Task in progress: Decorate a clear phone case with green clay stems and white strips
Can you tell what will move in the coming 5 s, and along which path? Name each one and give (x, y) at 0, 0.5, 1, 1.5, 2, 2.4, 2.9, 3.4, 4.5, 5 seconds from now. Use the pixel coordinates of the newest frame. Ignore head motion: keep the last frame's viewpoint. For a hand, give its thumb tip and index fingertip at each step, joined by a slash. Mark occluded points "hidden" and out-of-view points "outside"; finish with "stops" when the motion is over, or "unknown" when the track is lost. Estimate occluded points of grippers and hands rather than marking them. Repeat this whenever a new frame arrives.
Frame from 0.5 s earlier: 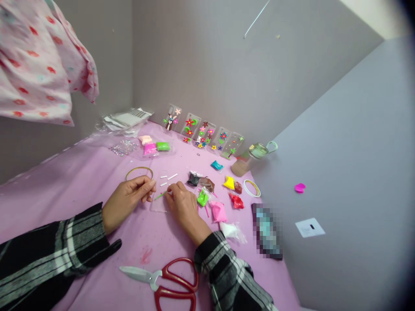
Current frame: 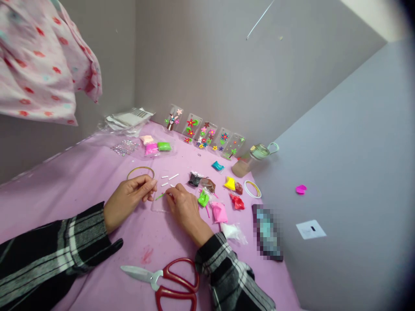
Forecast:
small piece of pink clay: hidden hidden hidden (182, 212) (169, 212) (174, 214) (172, 211) (173, 211) (180, 208) (178, 209)
left hand: (158, 179)/(155, 193) (158, 180)/(154, 193) (157, 179)/(154, 193) (166, 199)/(166, 197) (172, 213)/(169, 214) (171, 212)/(173, 214) (171, 212)/(174, 214) (169, 214)/(167, 219) (165, 184)/(158, 191) (170, 195)/(165, 192)
right hand: (168, 195)/(165, 195) (168, 195)/(166, 195) (169, 196)/(164, 196) (180, 205)/(173, 198) (170, 215)/(167, 208) (171, 216)/(174, 212) (171, 213)/(176, 211) (172, 216)/(175, 210) (181, 203)/(177, 204) (178, 203)/(175, 204)

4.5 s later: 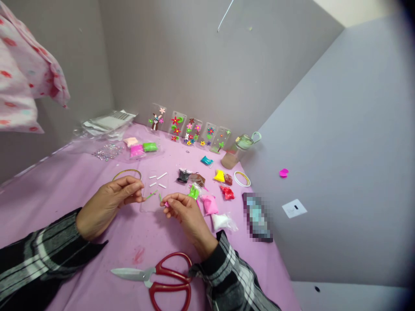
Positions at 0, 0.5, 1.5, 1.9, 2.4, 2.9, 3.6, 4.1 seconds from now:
left hand: (146, 182)/(142, 190) (153, 193)/(149, 191) (153, 195)/(143, 196) (151, 191)/(149, 196) (153, 194)/(150, 200) (154, 194)/(153, 201) (155, 209)/(159, 209) (155, 210)/(157, 212)
right hand: (166, 199)/(163, 201) (163, 200)/(161, 202) (162, 200)/(161, 205) (161, 200)/(161, 206) (160, 202)/(160, 207) (159, 203)/(159, 211) (155, 207)/(155, 211) (157, 209)/(158, 213)

